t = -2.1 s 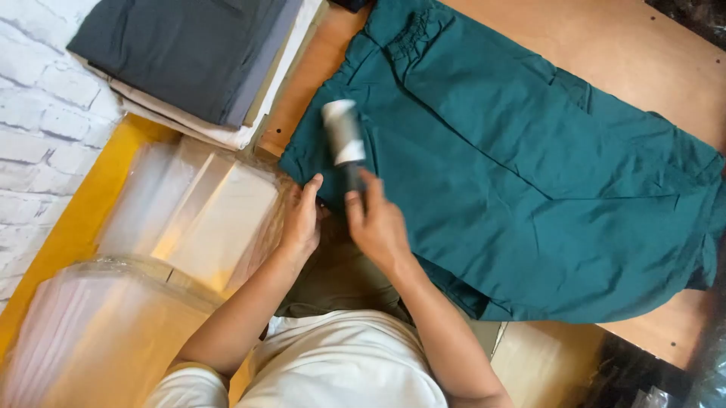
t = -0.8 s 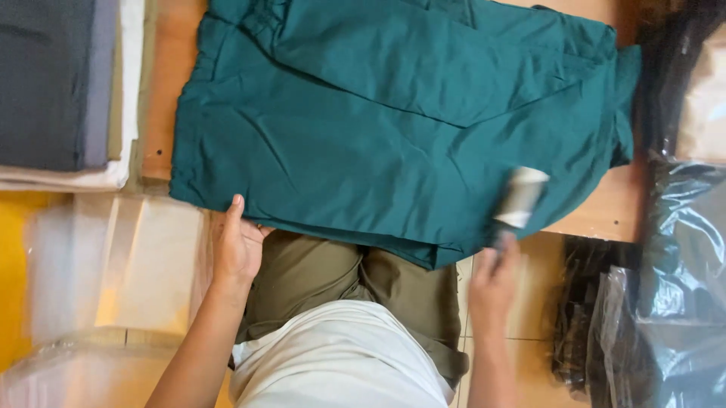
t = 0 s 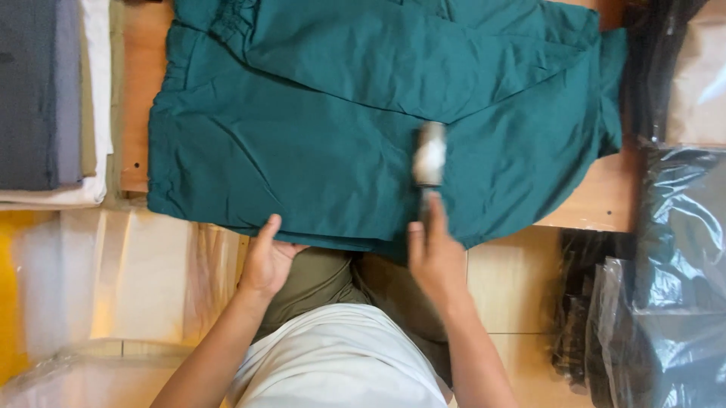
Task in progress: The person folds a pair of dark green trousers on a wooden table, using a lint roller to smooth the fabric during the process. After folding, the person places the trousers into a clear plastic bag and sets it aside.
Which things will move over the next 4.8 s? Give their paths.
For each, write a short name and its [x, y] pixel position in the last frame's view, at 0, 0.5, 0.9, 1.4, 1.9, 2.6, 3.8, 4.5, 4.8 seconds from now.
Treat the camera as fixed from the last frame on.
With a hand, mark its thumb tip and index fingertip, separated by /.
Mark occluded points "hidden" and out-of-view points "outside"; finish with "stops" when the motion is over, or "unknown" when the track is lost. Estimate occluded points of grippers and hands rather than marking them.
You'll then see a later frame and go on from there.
lint roller: [429, 168] [286, 172] [213, 173] [526, 211] [444, 203] [589, 218] [463, 166] [255, 141] [236, 165]
left hand: [276, 215]/[286, 202] [314, 240]/[316, 232] [309, 236]/[318, 241] [304, 233]/[324, 229] [290, 231]/[316, 228] [286, 229]/[314, 220] [288, 228]/[312, 216] [299, 237]/[306, 241] [288, 233]/[304, 234]
right hand: [415, 226]/[432, 197] [304, 233]/[300, 194] [258, 225]/[243, 191] [497, 259]/[522, 237] [454, 258]/[468, 230] [560, 262]/[583, 246] [456, 224]/[470, 199] [276, 203]/[278, 173] [278, 226]/[270, 188]

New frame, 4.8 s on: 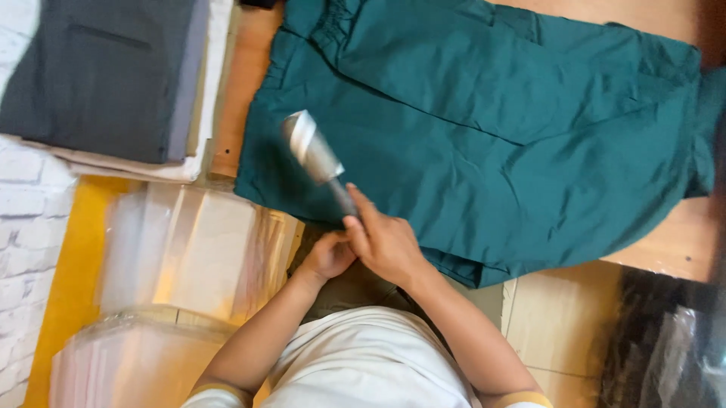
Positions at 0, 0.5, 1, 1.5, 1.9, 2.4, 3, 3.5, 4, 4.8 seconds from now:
dark green garment: [465, 136] [460, 135] [460, 134] [463, 139] [461, 140] [463, 141] [463, 143] [461, 139] [458, 135] [490, 81]
lint roller: [322, 160] [620, 266] [602, 252] [576, 239] [563, 229] [425, 160] [269, 201] [380, 190] [599, 249] outside
left hand: [348, 231]/[364, 234] [305, 207]/[332, 196] [268, 180]/[283, 184] [267, 183]/[285, 182] [298, 195]/[325, 191] [280, 198]/[324, 190] [261, 221]/[314, 218] [259, 223]/[308, 213] [264, 199]/[288, 184] [252, 47]/[274, 54]
right hand: [350, 222]/[348, 186] [568, 279]/[558, 287] [533, 261]/[539, 275] [547, 274]/[550, 272] [538, 272]/[551, 264] [427, 211]/[437, 193] [306, 235]/[298, 210] [410, 238]/[408, 216] [548, 263]/[546, 274] [707, 123]/[701, 142]

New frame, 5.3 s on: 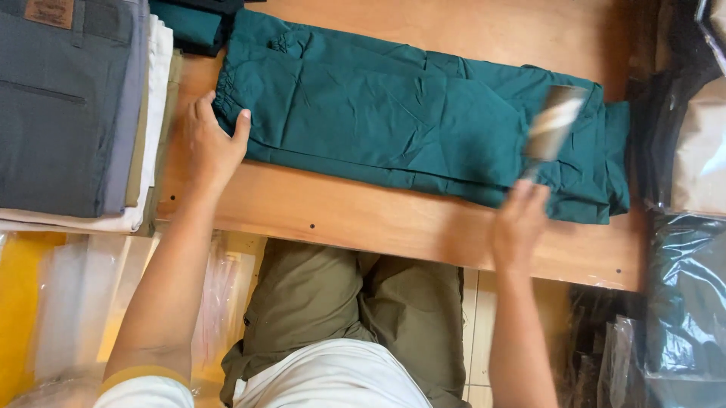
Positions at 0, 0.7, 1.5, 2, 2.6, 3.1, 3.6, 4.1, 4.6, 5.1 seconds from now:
lint roller: [548, 137] [532, 158] [300, 117] [515, 152] [483, 171] [400, 165] [458, 156] [454, 156] stops
left hand: [245, 113]/[213, 92] [252, 115]/[232, 83] [221, 108]/[219, 85] [237, 106]/[226, 86] [236, 105]/[225, 86] [243, 106]/[227, 87] stops
right hand: [507, 181]/[515, 186] [509, 192]/[534, 174] [295, 174]/[306, 147] [490, 190]/[510, 170] [472, 226]/[484, 196] [406, 215]/[414, 186] [449, 204]/[463, 183] [445, 203]/[462, 185] stops

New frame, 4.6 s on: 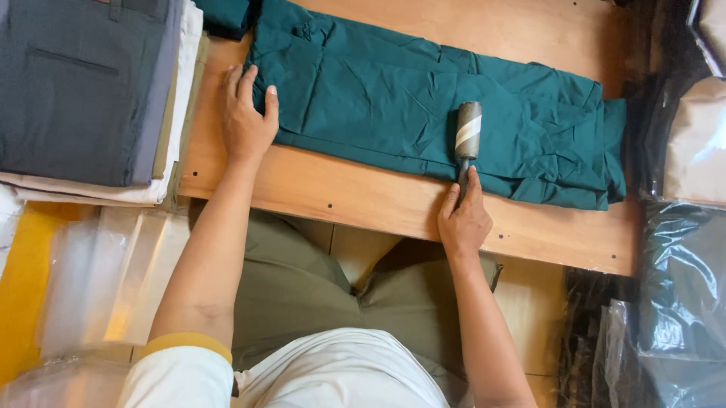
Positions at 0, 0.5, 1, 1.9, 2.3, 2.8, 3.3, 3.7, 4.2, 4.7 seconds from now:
lint roller: [467, 143] [465, 144] [464, 143] [464, 142] [465, 142] [478, 144] [323, 98] [427, 94] [380, 135] [519, 158]
right hand: [457, 187]/[474, 169] [455, 188]/[471, 170] [456, 189]/[472, 170] [457, 188]/[473, 169] [455, 187]/[473, 168] [465, 190]/[485, 164] [313, 156]/[326, 128] [416, 149]/[427, 123] [388, 188]/[391, 158] [506, 210]/[517, 186]

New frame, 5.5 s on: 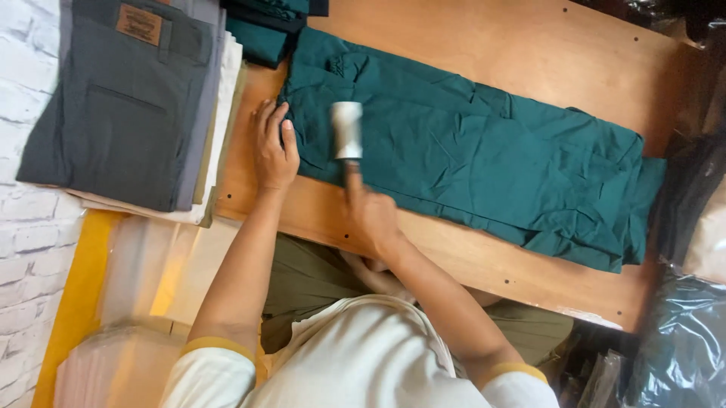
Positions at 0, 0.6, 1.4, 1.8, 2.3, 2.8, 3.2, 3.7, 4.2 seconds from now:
dark green garment: [465, 153] [465, 153] [462, 156] [463, 154] [450, 180] stops
lint roller: [348, 143] [512, 188] [637, 246] [666, 250] [639, 267] [426, 216] [563, 247] [585, 272] [538, 239]
left hand: [287, 121]/[287, 103] [299, 125]/[283, 103] [309, 102]/[271, 97] [307, 102]/[273, 96] [279, 142]/[250, 132] [369, 172]/[357, 138] [372, 173]/[357, 139] [370, 172]/[357, 139] [365, 170]/[355, 137]
right hand: [350, 196]/[356, 166] [481, 227]/[501, 212] [590, 255]/[586, 276] [596, 250]/[601, 264] [599, 286]/[594, 299] [430, 273]/[436, 236] [527, 295]/[551, 272] [548, 304]/[578, 288] [508, 275]/[531, 255]

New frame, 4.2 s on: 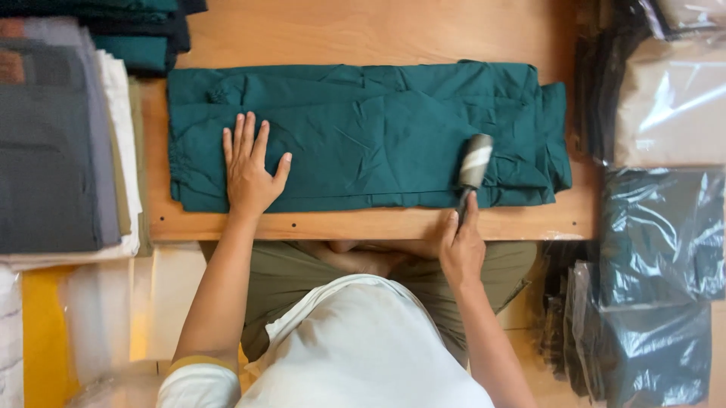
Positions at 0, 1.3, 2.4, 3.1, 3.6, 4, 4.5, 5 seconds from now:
dark green garment: [366, 137] [366, 137] [365, 135] [370, 136] [318, 142] [315, 142] [319, 144] [322, 138]
lint roller: [473, 172] [289, 134] [609, 169] [629, 140] [357, 222] [479, 169] [482, 166] [468, 158]
left hand: [290, 153]/[268, 123] [159, 154]/[170, 129] [332, 170]/[319, 146] [331, 169]/[320, 145] [326, 166]/[317, 145] [359, 167]/[345, 149] [282, 122]/[277, 119] [238, 138]/[196, 132]
right hand: [454, 215]/[472, 189] [308, 187]/[308, 155] [562, 175]/[565, 189] [528, 161]/[550, 175] [376, 236]/[386, 231] [444, 194]/[453, 192] [451, 192]/[452, 184] [443, 189]/[448, 185]

